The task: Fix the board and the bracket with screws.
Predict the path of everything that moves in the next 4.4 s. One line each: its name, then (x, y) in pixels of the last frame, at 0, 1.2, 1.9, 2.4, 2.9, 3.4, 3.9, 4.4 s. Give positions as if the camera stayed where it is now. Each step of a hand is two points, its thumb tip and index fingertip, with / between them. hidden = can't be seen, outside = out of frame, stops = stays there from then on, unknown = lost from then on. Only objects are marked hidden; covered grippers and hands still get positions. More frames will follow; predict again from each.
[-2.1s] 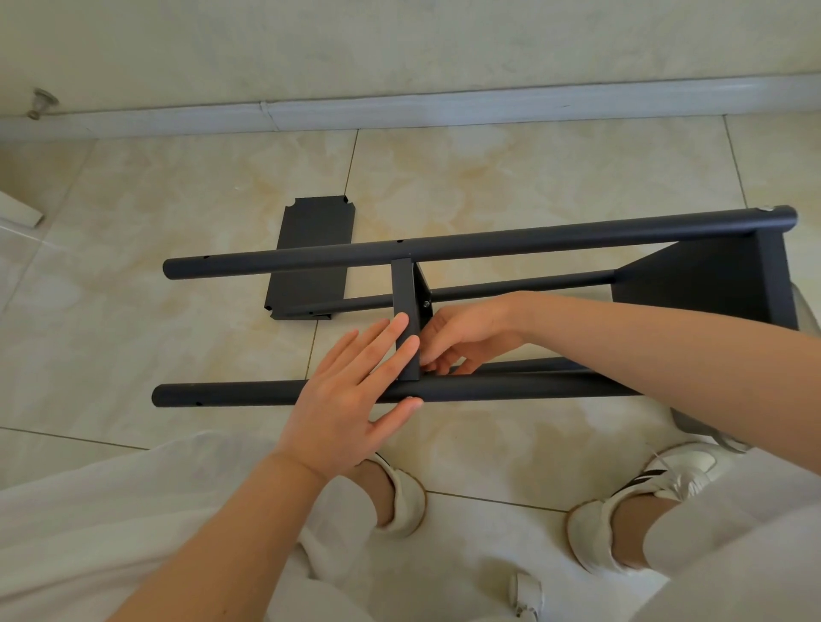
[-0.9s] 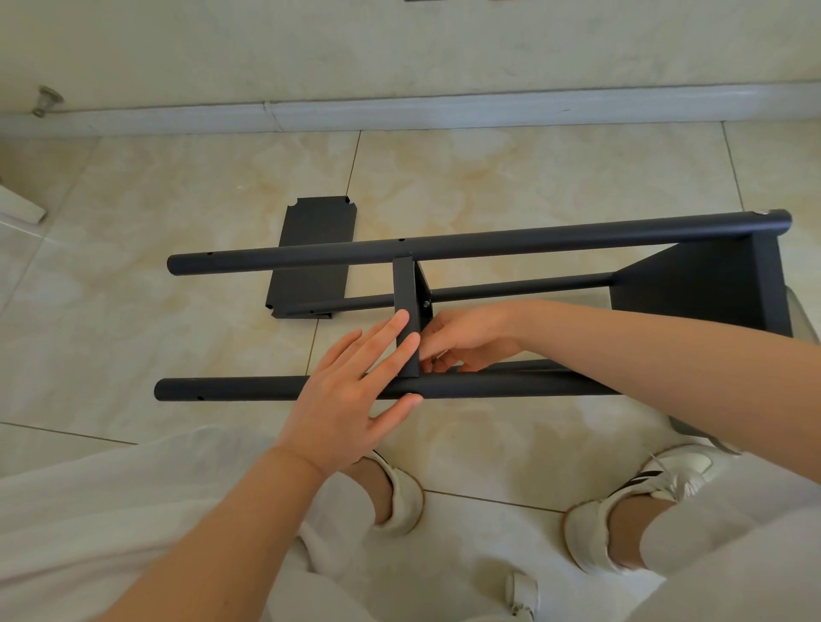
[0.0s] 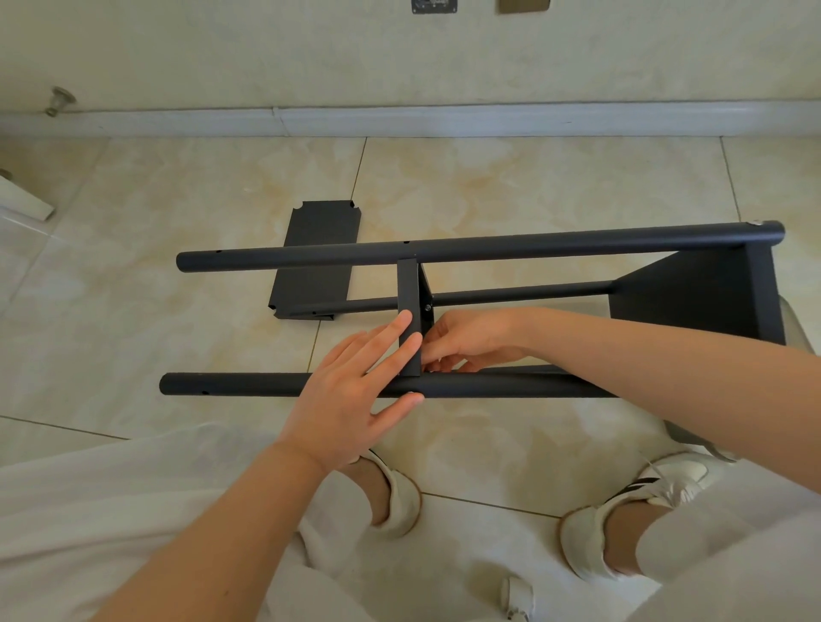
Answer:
black metal shelf rack: (418, 318) (417, 328) (400, 317) (369, 268) (386, 181) (485, 172) (494, 141) (491, 138)
left hand: (418, 390)/(416, 333) (389, 370)/(383, 393) (345, 342)/(316, 335) (300, 237)/(268, 223) (343, 95)/(300, 45) (417, 125)/(393, 39) (407, 146)/(399, 74) (402, 170)/(386, 110)
right hand: (408, 362)/(412, 376) (460, 397)/(445, 379) (443, 368)/(442, 368) (408, 308)/(406, 305) (455, 165)/(440, 155) (607, 125)/(599, 29) (608, 157)/(618, 50) (590, 168)/(602, 62)

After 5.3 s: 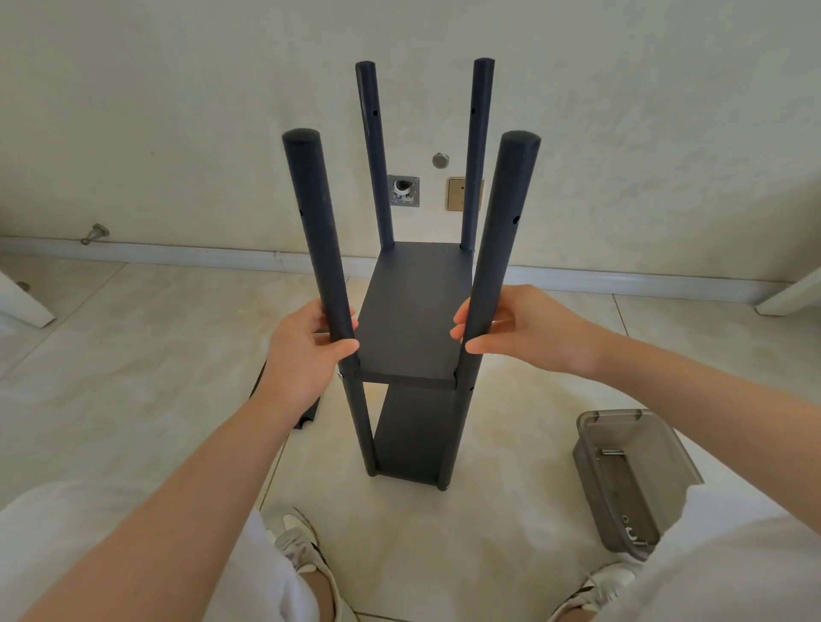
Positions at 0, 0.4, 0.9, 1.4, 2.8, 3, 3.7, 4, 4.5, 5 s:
black metal shelf rack: (414, 312) (416, 313) (420, 312) (412, 315) (417, 317) (417, 316) (428, 313) (431, 308) (434, 309) (426, 309)
translucent gray plastic box: (635, 481) (635, 481) (635, 481) (635, 481) (584, 475) (542, 471) (524, 480) stops
left hand: (355, 339)/(349, 311) (353, 367)/(336, 364) (461, 409)/(446, 371) (457, 396)/(449, 371) (456, 398)/(443, 373) (455, 399)/(444, 372) (459, 398)/(445, 371) stops
right hand: (464, 343)/(458, 326) (458, 344)/(452, 328) (458, 349)/(454, 327) (456, 354)/(445, 331) (534, 491)/(535, 461) (499, 491)/(493, 472) (483, 478)/(478, 461) (476, 478)/(462, 456) (491, 496)/(479, 476) (503, 491)/(502, 488)

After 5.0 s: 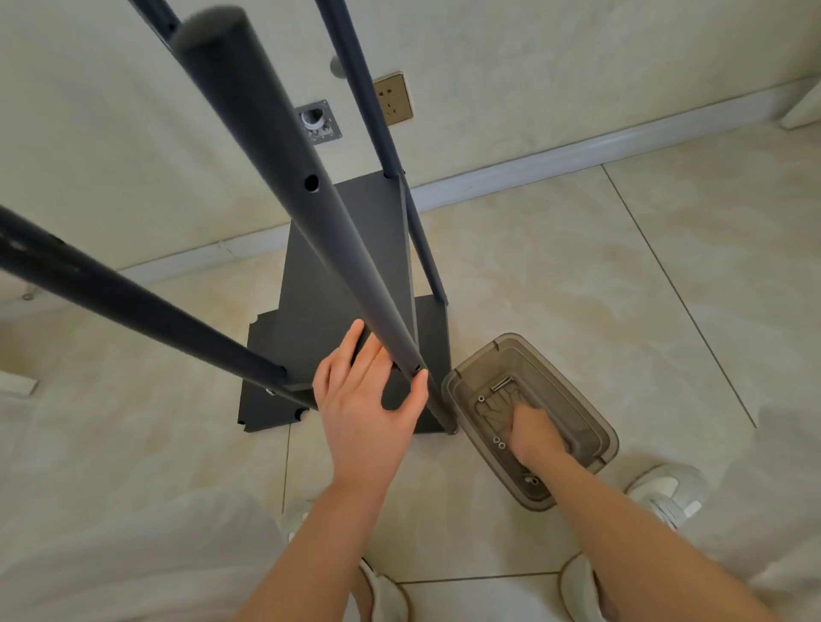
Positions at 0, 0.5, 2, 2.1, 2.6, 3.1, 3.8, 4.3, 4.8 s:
black metal shelf rack: (344, 276) (321, 288) (329, 310) (330, 312) (339, 308) (343, 306) (339, 308) (345, 304) (345, 303)
long silver screw: hidden hidden (435, 417) (440, 414) (440, 408) (440, 401) stops
left hand: (418, 369)/(399, 338) (398, 372)/(391, 338) (382, 388)/(375, 379) (388, 389)/(390, 383) (398, 384)/(421, 381) stops
right hand: (517, 429)/(515, 425) (473, 388)/(464, 382) (458, 425)/(440, 420) (461, 423)/(445, 421) (452, 417)/(442, 409) (447, 406)/(439, 399) (445, 401)/(440, 396) (441, 399)/(440, 398) (442, 399)/(441, 405)

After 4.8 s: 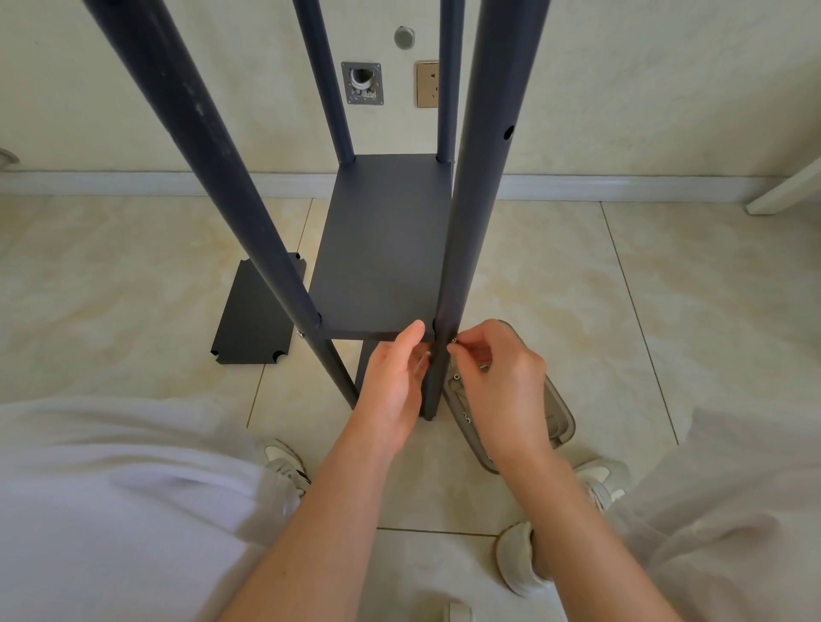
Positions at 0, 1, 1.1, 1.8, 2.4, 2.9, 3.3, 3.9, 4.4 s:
small silver nut: hidden (468, 416) (468, 416) (468, 416) (468, 416) (468, 416) (468, 406) (470, 395) (479, 366)
left hand: (418, 323)/(433, 326) (423, 333)/(409, 337) (442, 363)/(419, 325) (449, 345)/(425, 325) (438, 335)/(415, 312) (432, 336)/(399, 312) (430, 336)/(406, 311) (431, 336)/(406, 312) (437, 336)/(410, 312)
right hand: (458, 343)/(458, 346) (445, 340)/(454, 330) (445, 340)/(451, 333) (436, 288)/(430, 299) (457, 300)/(444, 312) (477, 418)/(475, 417) (469, 410)/(459, 409) (476, 404)/(466, 405) (472, 366)/(473, 377)

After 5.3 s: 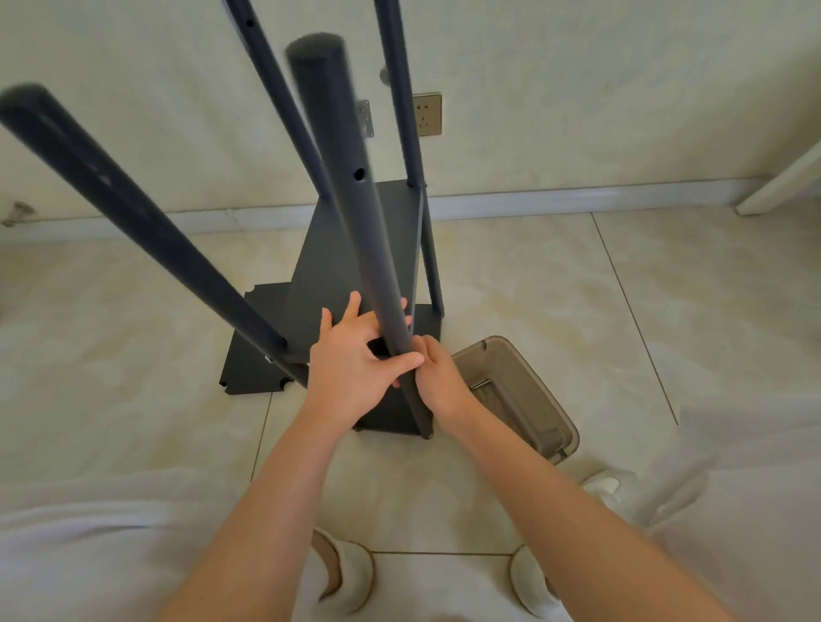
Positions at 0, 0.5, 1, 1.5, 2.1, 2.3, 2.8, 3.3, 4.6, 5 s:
black metal shelf rack: (353, 269) (279, 290) (250, 307) (305, 333) (331, 354) (335, 358) stops
left hand: (418, 345)/(401, 301) (332, 361)/(313, 318) (301, 376)/(285, 342) (335, 405)/(312, 375) (351, 421)/(334, 402) (349, 426)/(335, 413) (351, 424)/(343, 428) (352, 432)/(317, 429) (353, 421)/(330, 408) (353, 430)/(335, 405)
right hand: (410, 340)/(398, 357) (344, 344)/(341, 361) (327, 375)/(331, 368) (362, 367)/(364, 378) (379, 381)/(383, 393) (377, 385)/(380, 399) (377, 386)/(383, 401) (377, 403)/(381, 411) (352, 276)/(359, 288) (348, 284)/(354, 295)

